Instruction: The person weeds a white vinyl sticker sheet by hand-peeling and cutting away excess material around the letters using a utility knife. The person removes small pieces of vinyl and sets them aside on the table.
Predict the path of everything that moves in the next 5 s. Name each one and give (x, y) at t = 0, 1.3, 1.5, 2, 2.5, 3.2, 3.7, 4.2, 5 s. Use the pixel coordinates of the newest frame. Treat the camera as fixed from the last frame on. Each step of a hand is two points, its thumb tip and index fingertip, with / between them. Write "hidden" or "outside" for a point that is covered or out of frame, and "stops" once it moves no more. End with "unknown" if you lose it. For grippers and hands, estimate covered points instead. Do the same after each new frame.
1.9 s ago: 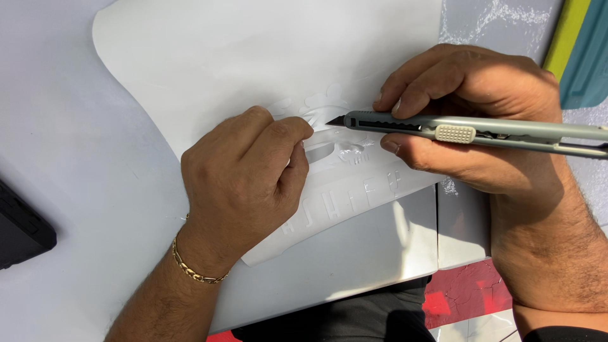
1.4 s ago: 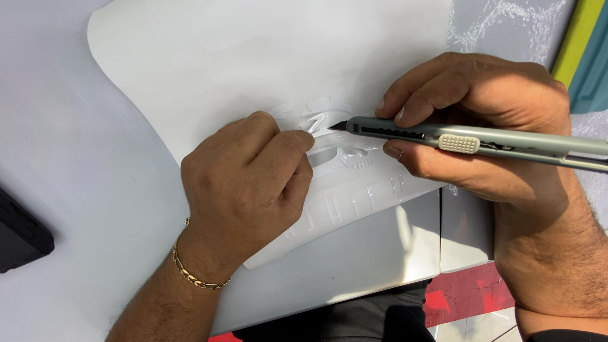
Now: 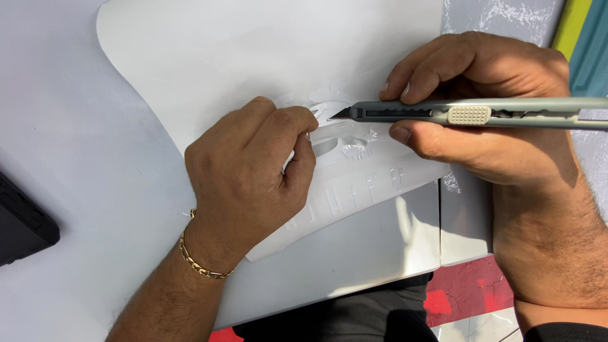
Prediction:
gray utility knife: (480, 114) (467, 103) (499, 100) (379, 163) (370, 165) (375, 175) (380, 172) (381, 173) (386, 176)
small wad of white vinyl scraps: (288, 161) hidden hidden hidden hidden hidden hidden hidden (280, 143)
left hand: (286, 126)/(309, 130) (284, 113)/(311, 114) (280, 113)/(308, 115) (277, 115)/(302, 122) (275, 117)/(300, 123) (274, 123)/(302, 123) (276, 124)/(301, 124) (285, 125)/(299, 124) (292, 143)/(313, 143)
right hand: (388, 128)/(413, 103) (382, 125)/(400, 96) (476, 135)/(478, 103) (383, 131)/(313, 126) (354, 128)/(306, 121) (372, 142)/(309, 127) (379, 143)/(312, 125) (369, 149)/(312, 130) (380, 149)/(315, 130)

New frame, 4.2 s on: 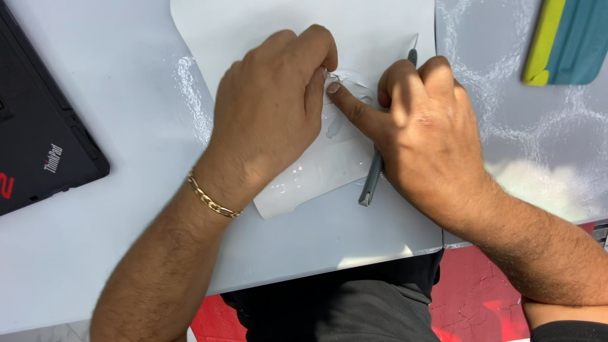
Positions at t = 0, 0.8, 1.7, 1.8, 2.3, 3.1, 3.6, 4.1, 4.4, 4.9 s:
gray utility knife: (388, 123) (392, 126) (433, 76) (425, 65) (404, 56) (398, 53) (391, 58) (423, 43) (426, 55) (426, 55)
small wad of white vinyl scraps: hidden (305, 81) (298, 84) (298, 83) (296, 84) (293, 84) (297, 89) (297, 85) (295, 86) (292, 85)
left hand: (310, 69)/(321, 69) (314, 81)/(332, 84) (310, 80)/(327, 79) (312, 79)/(327, 80) (308, 80)/(322, 80) (301, 84)/(316, 81) (303, 91)/(314, 86) (302, 86)/(313, 77) (309, 83)/(318, 71) (315, 84)/(324, 72)
right hand: (378, 102)/(331, 84) (388, 102)/(334, 81) (392, 49)/(391, 26) (375, 44)/(395, 23) (349, 59)/(388, 23) (346, 58)/(383, 14) (344, 55)/(379, 19) (370, 43)/(414, 5) (370, 65)/(409, 26) (383, 56)/(387, 36)

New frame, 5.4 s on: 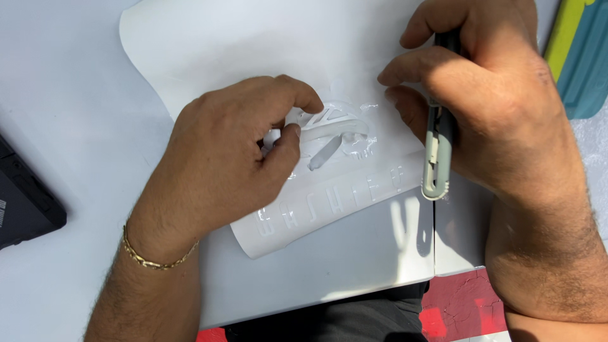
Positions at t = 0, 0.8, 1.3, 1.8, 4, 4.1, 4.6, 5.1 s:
gray utility knife: (442, 100) (425, 107) (425, 107) (429, 111) hidden (437, 78) stops
left hand: (286, 131)/(313, 115) (317, 91)/(328, 98) (317, 85)/(317, 125) (333, 100)/(330, 100) (289, 107)/(284, 101) (294, 108)/(288, 105) (305, 103)/(278, 126) (295, 102)/(275, 132)
right hand: (397, 73)/(391, 79) (390, 100)/(378, 73) (384, 97)/(364, 87) (394, 102)/(372, 82) unknown

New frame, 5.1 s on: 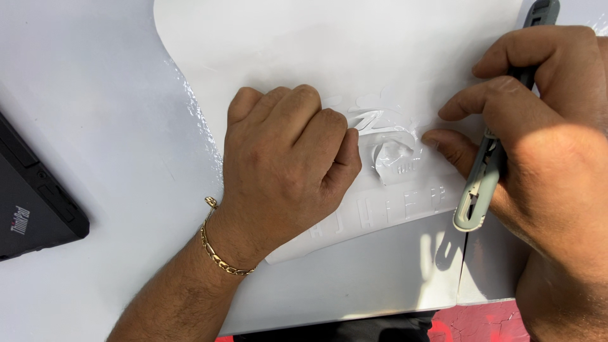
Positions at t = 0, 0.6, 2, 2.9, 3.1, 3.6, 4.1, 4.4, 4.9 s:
gray utility knife: (506, 109) (507, 103) (557, 107) (550, 157) outside (422, 155) (422, 141) (417, 147) (399, 183)
white vinyl sticker sheet: (344, 90) (344, 90) (344, 90) (268, 213) (251, 241) (293, 164) (292, 149) stops
small wad of white vinyl scraps: hidden hidden hidden (219, 231) (153, 244) (159, 180) (141, 170) (132, 165) (116, 156)
left hand: (340, 122)/(317, 153) (321, 121)/(317, 156) (317, 176)/(303, 190) (205, 268)/(167, 292) (113, 334)/(106, 312) (151, 212)/(140, 235) (101, 163)/(81, 170) (102, 162)/(68, 150) (269, 201)/(265, 187)
right hand: (426, 123)/(455, 104) (427, 125)/(458, 108) (484, 86)/(519, 46) (466, 132)/(508, 88) (577, 167)/(603, 52) (348, 195)/(372, 125) (347, 185)/(369, 110) (345, 189)/(366, 115) (351, 180)/(327, 168)

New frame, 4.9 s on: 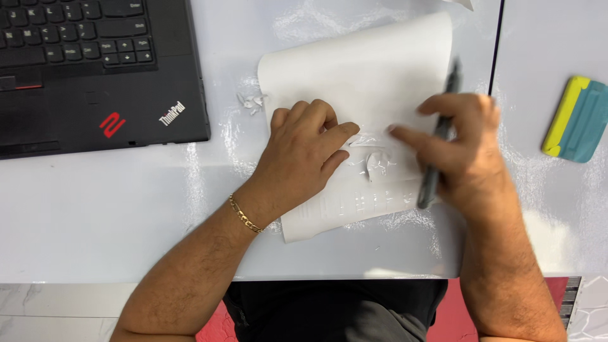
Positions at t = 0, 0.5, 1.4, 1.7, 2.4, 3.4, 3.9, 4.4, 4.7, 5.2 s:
gray utility knife: (440, 136) (407, 154) (395, 161) (395, 162) (400, 161) (463, 121) stops
left hand: (342, 154)/(350, 136) (343, 151)/(348, 143) (338, 132)/(341, 146) (341, 130)/(344, 144) (348, 132)/(346, 144) (339, 137)/(351, 147) (341, 135)/(351, 146) (346, 135)/(354, 144) (347, 136)/(355, 145) (347, 138)/(359, 145)
right hand: (405, 140)/(399, 122) (404, 155)/(364, 146) (393, 160)/(353, 147) (393, 162)/(355, 148) (399, 154)/(364, 144) (423, 135)/(421, 124) (410, 138)/(411, 128) stops

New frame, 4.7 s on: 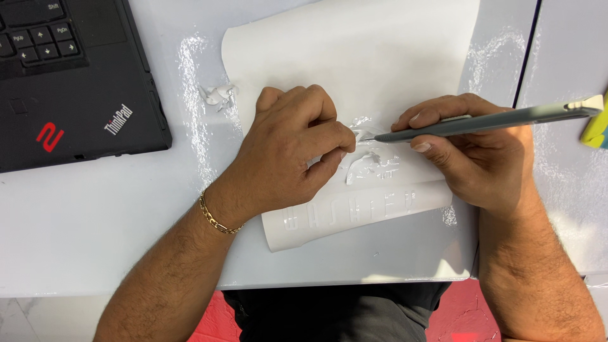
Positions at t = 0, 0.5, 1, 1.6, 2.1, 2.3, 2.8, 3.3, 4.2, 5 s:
gray utility knife: (483, 123) (486, 124) (510, 106) (512, 103) (506, 103) (507, 104) (504, 112) (481, 117) stops
left hand: (336, 139)/(346, 151) (337, 140)/(351, 150) (335, 141)/(349, 148) (341, 141)/(353, 143) (343, 142)/(341, 148) (346, 145)/(344, 150) (341, 146)/(346, 140) (340, 139)/(349, 144) (339, 133)/(349, 144) (353, 140)/(350, 145)
right hand: (413, 139)/(418, 122) (418, 141)/(420, 122) (447, 119)/(448, 111) (439, 116)/(443, 113) (433, 118)/(438, 111) (432, 119)/(435, 109) (425, 130)/(433, 115) (407, 135)/(411, 118) (406, 132)/(413, 119) (404, 130)/(411, 120)

